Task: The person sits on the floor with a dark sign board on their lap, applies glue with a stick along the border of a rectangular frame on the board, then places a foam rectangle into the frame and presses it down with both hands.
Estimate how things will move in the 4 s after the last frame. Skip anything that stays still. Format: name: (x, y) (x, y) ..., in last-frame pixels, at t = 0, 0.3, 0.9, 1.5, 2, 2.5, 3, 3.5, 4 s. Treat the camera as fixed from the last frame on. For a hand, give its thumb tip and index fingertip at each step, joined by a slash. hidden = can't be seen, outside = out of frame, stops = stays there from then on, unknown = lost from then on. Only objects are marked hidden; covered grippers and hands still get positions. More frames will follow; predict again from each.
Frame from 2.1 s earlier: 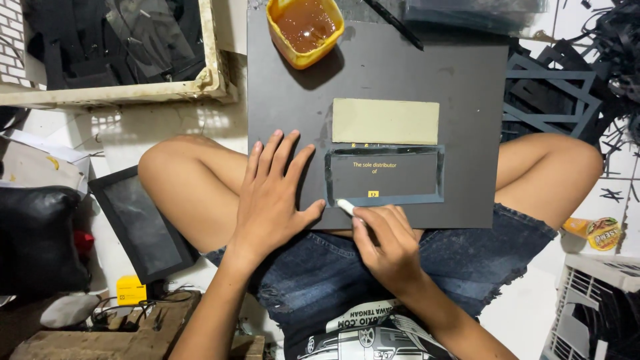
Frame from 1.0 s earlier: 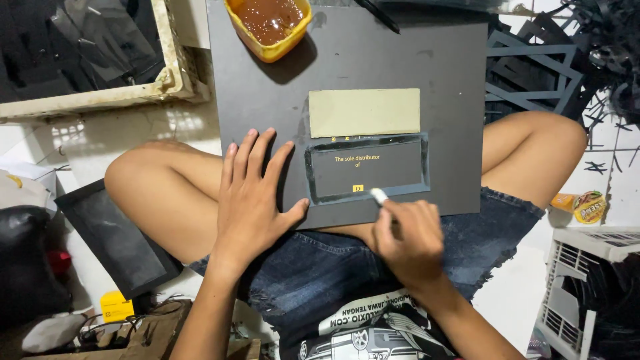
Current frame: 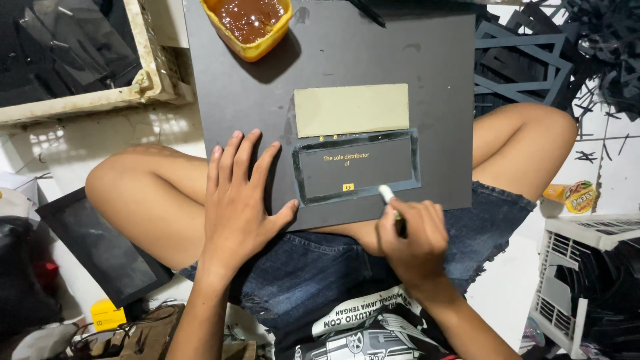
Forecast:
white glue applicator stick: (389, 198) (349, 207) (439, 138) outside (312, 54) (421, 189) (366, 204) (358, 203) (370, 199)
dark rectangular frame: (357, 167) (347, 176) (352, 169) stops
left hand: (292, 202)/(273, 142) (292, 203)/(272, 145) (292, 203)/(286, 154) (282, 202)/(281, 157) (278, 193)/(278, 150) (289, 200)/(270, 146) stops
right hand: (396, 209)/(393, 201) (352, 220)/(348, 211) (452, 150)/(466, 128) (244, 0)/outside (330, 59)/(323, 46) (440, 199)/(435, 189) (372, 214)/(373, 206) (363, 214)/(361, 207) (373, 211)/(373, 205)

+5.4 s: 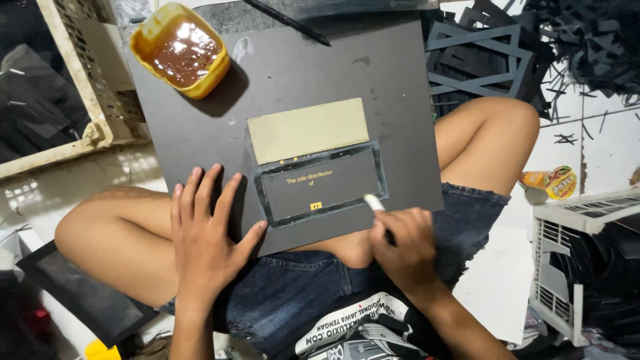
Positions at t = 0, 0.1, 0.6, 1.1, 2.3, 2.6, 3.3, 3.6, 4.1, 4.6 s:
white glue applicator stick: (377, 207) (387, 205) (367, 207) (419, 198) (140, 26) (134, 37) (349, 83) (416, 159) (399, 188) (379, 186)
left hand: (263, 223)/(236, 175) (263, 223)/(239, 175) (262, 222)/(236, 174) (263, 224)/(236, 175) (189, 171)/(191, 184) (184, 168)/(186, 179) (182, 166)/(198, 179) (230, 166)/(225, 163) (374, 129)/(373, 117) (367, 142)/(365, 130)
right hand: (382, 221)/(378, 214) (388, 220)/(389, 212) (373, 221)/(367, 212) (424, 208)/(424, 200) (170, 33)/(157, 20) (157, 34)/(155, 22) (376, 51)/(363, 59) (441, 153)/(434, 146) (404, 187)/(406, 184) (380, 188)/(380, 188)

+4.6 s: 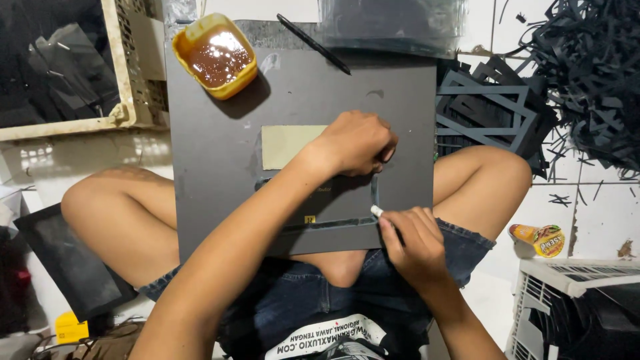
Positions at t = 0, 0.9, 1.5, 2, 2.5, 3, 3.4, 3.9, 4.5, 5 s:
white glue applicator stick: (380, 214) (429, 219) (403, 181) (283, 54) (278, 56) stops
dark rectangular frame: (319, 201) (319, 201) (319, 201) (319, 201) (319, 201) (318, 201) (317, 204) (318, 211) (315, 151) (315, 149)
left hand: (376, 170)/(376, 159) (376, 157)/(375, 165) (302, 137)/(307, 130) (218, 183)/(227, 178) (240, 187)/(241, 168) (246, 191)/(252, 177) (247, 191)/(252, 184) (248, 193)/(251, 190) (241, 131)/(244, 125) (243, 125)/(247, 117)
right hand: (380, 216)/(381, 215) (447, 227)/(444, 212) (409, 199)/(407, 174) (285, 63)/(288, 50) (385, 149)/(381, 137) (381, 179)/(374, 166) (379, 179)/(373, 167) (377, 180)/(375, 177) (378, 122)/(380, 120) (375, 120)/(378, 119)

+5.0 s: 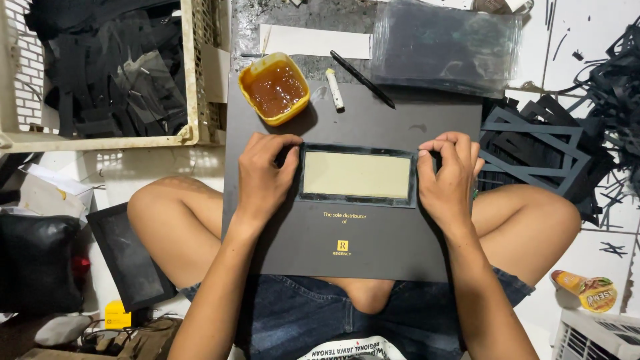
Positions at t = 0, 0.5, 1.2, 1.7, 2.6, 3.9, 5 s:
left hand: (295, 149)/(300, 143) (296, 150)/(300, 143) (297, 150)/(297, 143) (286, 158)/(288, 149) (293, 201)/(289, 198) (298, 204)/(290, 197) (292, 158)/(297, 149)
right hand: (420, 153)/(423, 153) (421, 153)/(424, 153) (420, 154)/(420, 153) (437, 162)/(436, 147) (416, 205)/(420, 212) (415, 205)/(419, 212) (426, 163)/(415, 153)

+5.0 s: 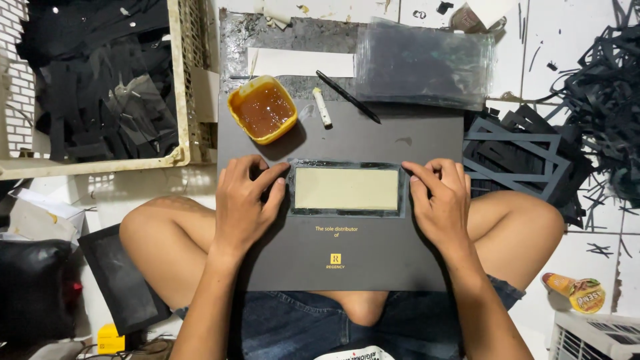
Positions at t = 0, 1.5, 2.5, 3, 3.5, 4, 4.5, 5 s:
left hand: (282, 176)/(287, 166) (291, 160)/(284, 160) (290, 160)/(285, 161) (279, 158)/(278, 159) (277, 170)/(289, 163) (268, 175)/(287, 157) (270, 175)/(279, 170) (336, 179)/(341, 177)
right hand: (414, 175)/(402, 165) (406, 166)/(407, 164) (405, 164)/(409, 164) (418, 167)/(414, 154) (414, 174)/(403, 165) (417, 175)/(406, 160) (440, 149)/(440, 141) (396, 105)/(395, 84)

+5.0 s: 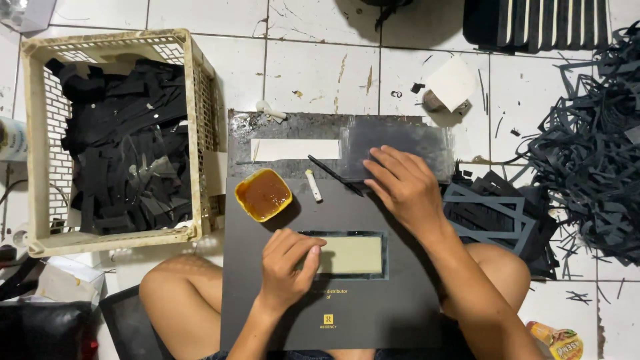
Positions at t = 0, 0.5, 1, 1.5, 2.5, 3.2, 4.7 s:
clear plastic sheet: (397, 150) (399, 157) (414, 156) (395, 157) (355, 284) (339, 263) (333, 253)
left hand: (318, 247)/(322, 245) (341, 214)/(353, 217) (370, 218)/(378, 205) (392, 196)/(392, 160) (284, 294)/(317, 253) (285, 270)/(288, 266) (283, 254)/(285, 251)
right hand: (371, 178)/(368, 162) (389, 168)/(387, 168) (517, 151)/(504, 154) (479, 152)/(472, 153) (415, 293)/(410, 268) (390, 270)/(389, 263) (384, 255)/(388, 259)

